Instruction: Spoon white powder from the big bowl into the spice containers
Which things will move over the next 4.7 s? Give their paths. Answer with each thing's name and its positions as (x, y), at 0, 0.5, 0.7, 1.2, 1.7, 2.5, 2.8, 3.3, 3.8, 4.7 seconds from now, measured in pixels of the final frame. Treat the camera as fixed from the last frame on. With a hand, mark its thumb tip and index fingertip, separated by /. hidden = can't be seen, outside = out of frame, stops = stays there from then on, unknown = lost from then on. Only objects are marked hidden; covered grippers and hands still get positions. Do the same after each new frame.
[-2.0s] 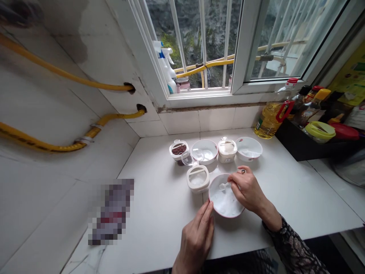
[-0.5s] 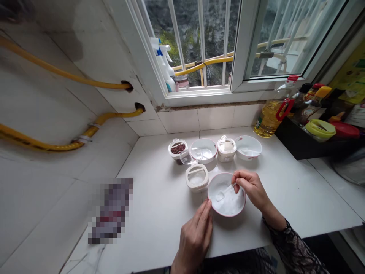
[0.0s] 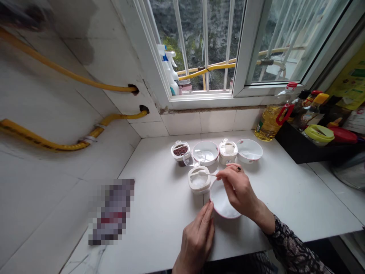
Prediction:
small white plastic spoon: (209, 174) (229, 192) (227, 201) (228, 195) (227, 196) (223, 195) (227, 191) (214, 171) (226, 185) (226, 191)
right hand: (224, 179)/(214, 180) (238, 186)/(233, 192) (234, 193)/(230, 202) (239, 183)/(235, 191) (236, 184)/(232, 191) (232, 187)/(227, 195) (239, 181)/(235, 187) (228, 172)/(223, 173) (237, 181)/(232, 187) (237, 182)/(233, 189)

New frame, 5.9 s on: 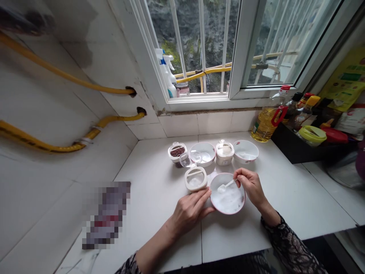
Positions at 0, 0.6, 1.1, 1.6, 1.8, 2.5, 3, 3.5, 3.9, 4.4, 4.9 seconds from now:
small white plastic spoon: (228, 185) (228, 184) (228, 183) (226, 183) (224, 182) (226, 183) (224, 180) (198, 178) (221, 175) (218, 190) (220, 191)
right hand: (238, 176)/(234, 180) (238, 174)/(235, 179) (237, 173)/(235, 177) (235, 175)/(234, 176) (234, 176)/(233, 178) (236, 172)/(234, 175) (236, 171)/(234, 173) (214, 182)/(204, 183) (234, 167)/(229, 169) (223, 184)/(218, 188) (228, 180)/(224, 187)

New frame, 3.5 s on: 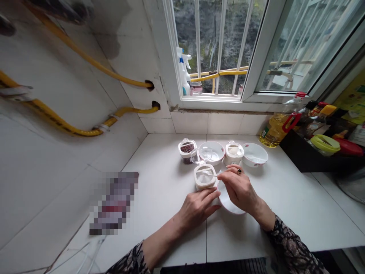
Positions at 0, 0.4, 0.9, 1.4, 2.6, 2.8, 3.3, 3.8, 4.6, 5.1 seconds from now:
small white plastic spoon: (210, 174) (232, 174) (227, 189) (228, 190) (234, 182) (232, 184) (229, 192) (232, 189) (214, 177) (227, 187)
right hand: (225, 180)/(215, 180) (245, 168)/(240, 169) (232, 184)/(227, 188) (237, 180)/(233, 187) (245, 174)/(240, 178) (239, 178)/(234, 182) (236, 184)/(231, 190) (239, 177)/(236, 181) (229, 178)/(222, 181) (233, 183)/(229, 187)

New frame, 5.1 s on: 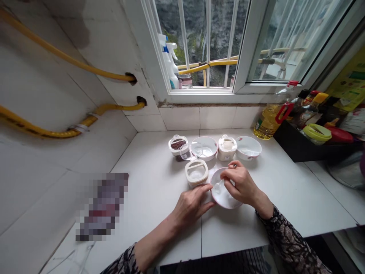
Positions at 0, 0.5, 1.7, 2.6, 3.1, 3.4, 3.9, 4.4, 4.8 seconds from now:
small white plastic spoon: (220, 183) (220, 186) (207, 170) (228, 169) (228, 172) (227, 172) (227, 173) (228, 171) (232, 177)
cream spice container of white powder with open lid: (197, 173) (197, 173) (197, 173) (197, 173) (200, 167) (200, 167) (201, 162) stops
small white bowl with red pattern: (204, 148) (204, 148) (204, 148) (204, 148) (204, 148) (204, 148) (206, 141) stops
left hand: (213, 201)/(212, 188) (213, 201)/(213, 187) (213, 201)/(212, 186) (195, 184)/(186, 179) (199, 181)/(190, 172) (201, 180)/(191, 157) (199, 176)/(194, 155) (196, 176)/(191, 164) (219, 207)/(215, 193)
right hand: (226, 178)/(222, 182) (228, 177)/(223, 183) (220, 170)/(213, 171) (242, 164)/(236, 166) (239, 165)/(234, 168) (239, 165)/(234, 167) (238, 165)/(234, 169) (235, 167)/(230, 170) (237, 170)/(234, 175)

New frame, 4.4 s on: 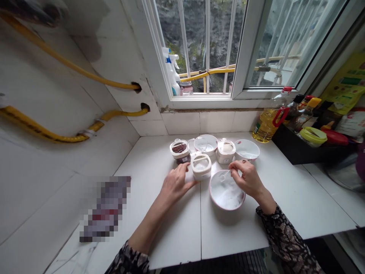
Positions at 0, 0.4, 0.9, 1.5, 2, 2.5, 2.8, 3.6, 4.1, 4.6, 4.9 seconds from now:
small white plastic spoon: (228, 174) (231, 179) (228, 183) (226, 184) (228, 181) (222, 184) (222, 183) (224, 180) stops
left hand: (196, 178)/(192, 167) (218, 209)/(214, 194) (218, 203)/(214, 192) (219, 206)/(216, 201) (220, 206)/(216, 202) (219, 205)/(215, 201) (220, 205)/(216, 201) (220, 204)/(214, 199) stops
right hand: (233, 169)/(229, 172) (236, 172)/(233, 177) (232, 174)/(230, 180) (231, 181)/(229, 187) (234, 175)/(230, 181) (231, 179)/(227, 184) (230, 178)/(227, 184) (235, 173)/(231, 179) (236, 169)/(233, 173) (235, 169)/(232, 172) (231, 174)/(227, 180)

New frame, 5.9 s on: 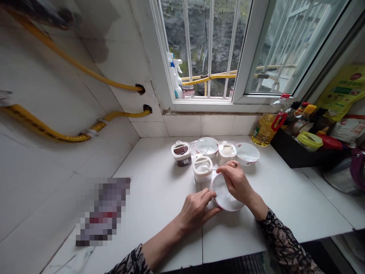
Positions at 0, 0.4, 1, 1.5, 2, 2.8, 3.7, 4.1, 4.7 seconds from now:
small white plastic spoon: (210, 169) (225, 181) (225, 181) (223, 164) (228, 172) (225, 183) (225, 176) (212, 167) (223, 184)
right hand: (224, 172)/(217, 174) (233, 177)/(230, 182) (236, 172)/(233, 175) (237, 162)/(234, 163) (239, 169)/(234, 173) (234, 176)/(231, 182) (237, 169)/(234, 172) (225, 170)/(218, 171) (229, 179)/(225, 183)

